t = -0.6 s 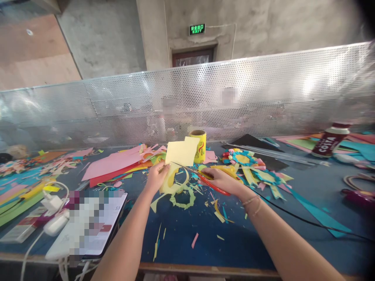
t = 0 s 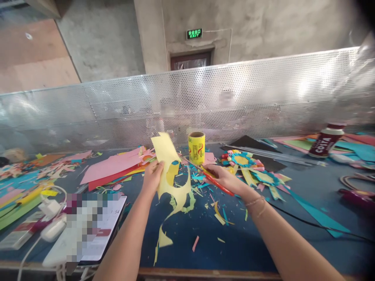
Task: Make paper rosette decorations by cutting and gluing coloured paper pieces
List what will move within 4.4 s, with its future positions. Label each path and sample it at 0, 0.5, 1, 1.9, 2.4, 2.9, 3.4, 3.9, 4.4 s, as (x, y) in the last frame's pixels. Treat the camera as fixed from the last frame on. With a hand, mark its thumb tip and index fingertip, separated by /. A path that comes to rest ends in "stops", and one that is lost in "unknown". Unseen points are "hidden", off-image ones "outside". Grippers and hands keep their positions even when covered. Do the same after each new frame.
pale yellow paper sheet with cut-outs: (166, 160) (169, 159) (177, 163) (178, 165) (182, 167) stops
left hand: (164, 162)/(166, 161) (164, 163)/(166, 165) (170, 166)/(171, 170) (169, 167)/(170, 170) (172, 169)/(170, 174) (172, 168)/(173, 172) (177, 169)/(176, 176) (179, 168)/(177, 177) (183, 172)/(178, 182)
right hand: (201, 179)/(201, 176) (201, 179)/(202, 177) (200, 181)/(206, 183) (202, 184)/(211, 185) (200, 186)/(207, 186) (200, 186)/(209, 187) (198, 186)/(203, 188) (196, 184)/(207, 186) unknown

